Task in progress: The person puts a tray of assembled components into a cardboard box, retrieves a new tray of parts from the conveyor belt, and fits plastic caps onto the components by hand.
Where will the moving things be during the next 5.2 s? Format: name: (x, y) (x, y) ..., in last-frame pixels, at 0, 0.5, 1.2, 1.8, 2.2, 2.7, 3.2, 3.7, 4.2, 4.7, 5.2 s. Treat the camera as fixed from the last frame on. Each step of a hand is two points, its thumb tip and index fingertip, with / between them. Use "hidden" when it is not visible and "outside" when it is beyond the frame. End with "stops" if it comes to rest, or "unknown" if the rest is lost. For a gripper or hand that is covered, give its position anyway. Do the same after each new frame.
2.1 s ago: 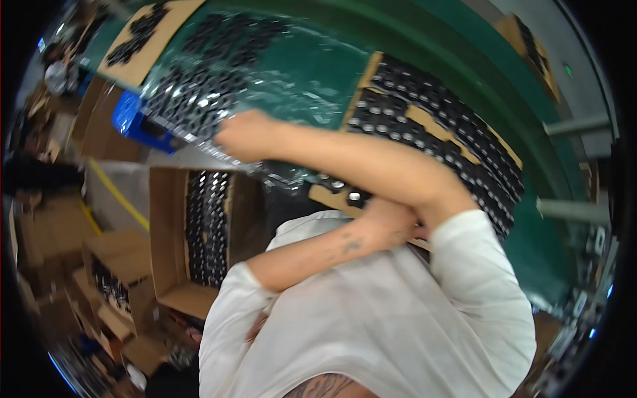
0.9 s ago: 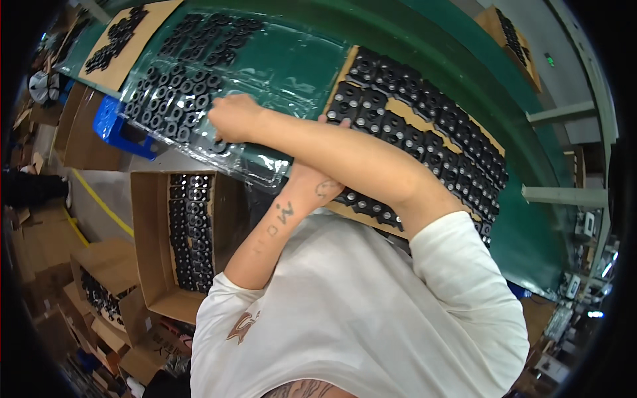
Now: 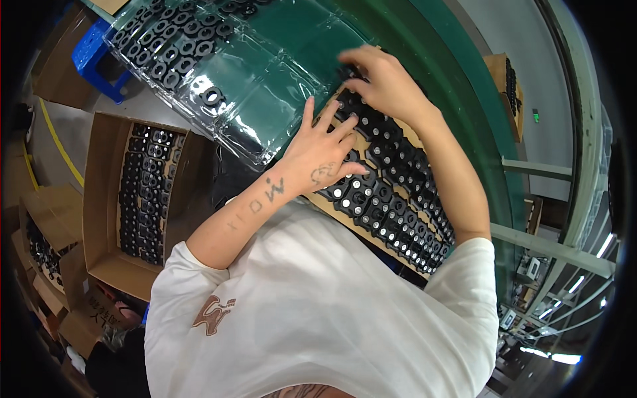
black plastic ring cap: (348, 73) (355, 101) (356, 100) (353, 101) (356, 100) (353, 101) (358, 97) (363, 93) stops
black plastic ring cap: (212, 97) (212, 97) (212, 97) (212, 97) (212, 97) (212, 97) (212, 97) (310, 88) (400, 95) (386, 110) (383, 111)
left hand: (362, 166)/(349, 133) (361, 164)/(344, 138) (361, 167)/(344, 139) (358, 165)/(341, 139) (361, 166)/(343, 140) (361, 165)/(343, 140) (361, 168)/(346, 143) (349, 158)/(365, 132) (388, 177)/(380, 142) (384, 180)/(379, 144) (383, 180)/(381, 144)
right hand: (356, 81)/(343, 59) (360, 104)/(350, 89) (365, 98)/(359, 98) (374, 102)/(366, 97) (362, 104)/(361, 98) (349, 101)/(371, 106) (326, 80)/(322, 74) (209, 101)/(213, 91) (400, 107)/(398, 84) (387, 119)/(384, 101) (394, 125)/(394, 119)

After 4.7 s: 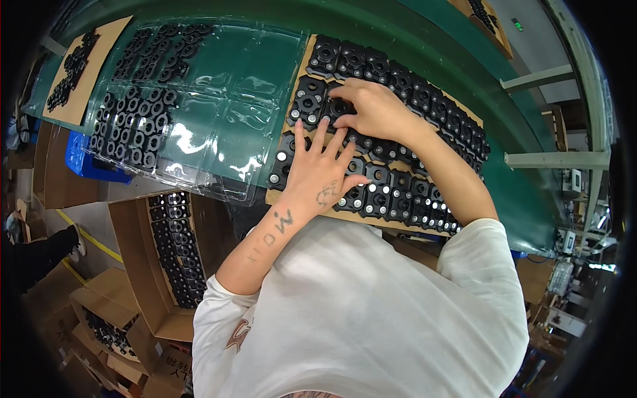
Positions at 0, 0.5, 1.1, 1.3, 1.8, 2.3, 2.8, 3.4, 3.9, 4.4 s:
right hand: (345, 115)/(336, 97) (357, 116)/(357, 108) (347, 108)/(350, 102) (345, 119)/(348, 117) (346, 115)/(344, 115) (356, 114)/(354, 102) (337, 122)/(358, 111) (354, 116)/(364, 107) (352, 145)/(354, 138) (352, 155)/(353, 148)

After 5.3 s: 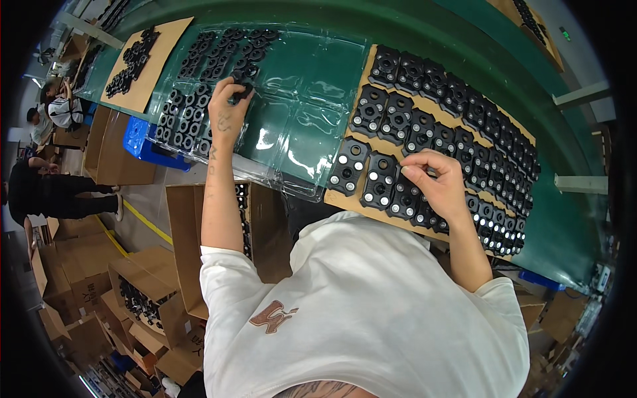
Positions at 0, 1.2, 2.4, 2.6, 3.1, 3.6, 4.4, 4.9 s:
black plastic ring cap: (239, 95) (440, 139) (424, 134) stops
black plastic ring cap: (239, 95) (327, 123) stops
black plastic ring cap: (239, 95) (310, 113) stops
black plastic ring cap: (239, 95) (317, 149) stops
black plastic ring cap: (239, 95) (320, 132) stops
left hand: (250, 94)/(242, 90) (418, 186)/(418, 165) (427, 198)/(421, 167) stops
right hand: (403, 170)/(401, 166) (431, 150)/(435, 125) (427, 144)/(427, 130) (422, 144)/(420, 127) (425, 146)/(428, 133) (424, 142)/(422, 124) (428, 142)/(421, 126) (435, 136)/(430, 126)

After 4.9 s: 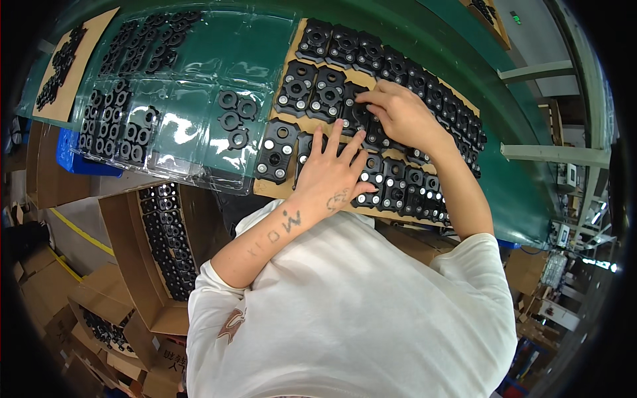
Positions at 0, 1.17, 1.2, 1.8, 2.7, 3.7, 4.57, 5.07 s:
black plastic ring cap: (247, 108) (247, 108) (247, 108) (247, 108) hidden (388, 119) stops
left hand: (372, 186)/(361, 150) (371, 183)/(360, 147) (371, 183)/(360, 147) (373, 183)/(360, 149) (370, 180)/(373, 140) unknown
right hand: (374, 110)/(368, 99) (371, 122)/(355, 119) (369, 123)/(352, 120) (362, 118)/(374, 112) (236, 126)/(248, 114) (389, 131)/(387, 114) (399, 126)/(393, 123) (402, 123)/(393, 117)

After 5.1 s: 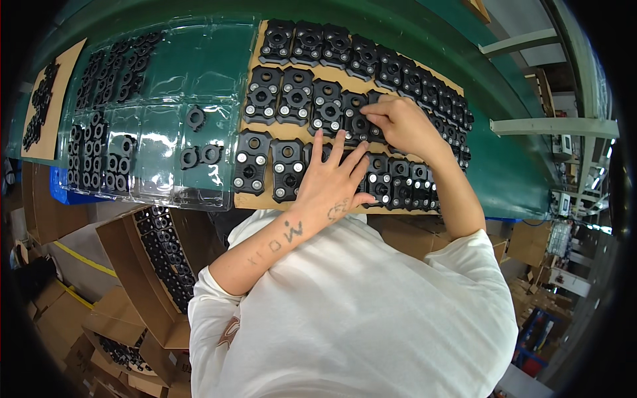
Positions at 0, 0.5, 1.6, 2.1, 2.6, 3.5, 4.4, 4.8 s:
black plastic ring cap: (360, 121) (358, 121) hidden hidden (338, 148) stops
black plastic ring cap: (195, 117) (195, 117) (195, 117) (190, 115) (245, 185) stops
left hand: (373, 195)/(364, 155) (372, 195)/(363, 156) (371, 204)/(361, 164) (304, 246)/(277, 209) (296, 251)/(271, 216) stops
right hand: (376, 120)/(366, 115) (369, 131)/(362, 121) (275, 118)/(265, 114) (199, 125)/(196, 119) (252, 200)/(231, 192) (254, 187)/(249, 185) (257, 193)/(268, 189) (250, 191)/(270, 183)

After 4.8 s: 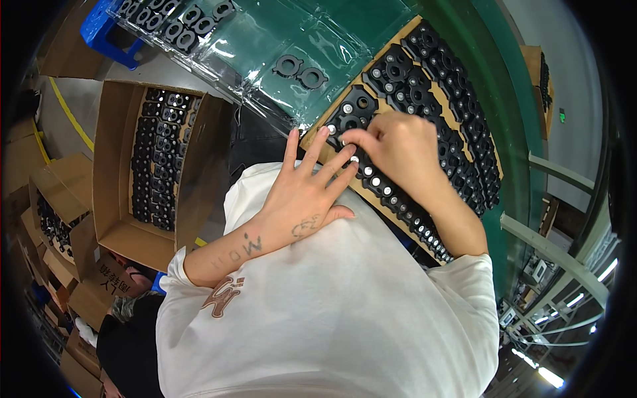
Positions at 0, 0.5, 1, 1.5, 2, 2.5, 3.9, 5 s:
black plastic ring cap: (312, 78) (314, 73) (378, 156) stops
black plastic ring cap: (288, 66) (288, 66) (288, 66) (288, 66) (288, 66) (288, 66) (403, 154) (393, 174)
left hand: (352, 214)/(350, 167) (359, 235)/(364, 191) unknown
right hand: (355, 131)/(377, 136) (322, 80)/(329, 75) (378, 169)/(377, 146) (390, 158)/(390, 146) (388, 160)/(381, 156) (393, 158)/(389, 153) (397, 168)/(404, 146) (400, 193)/(394, 188)

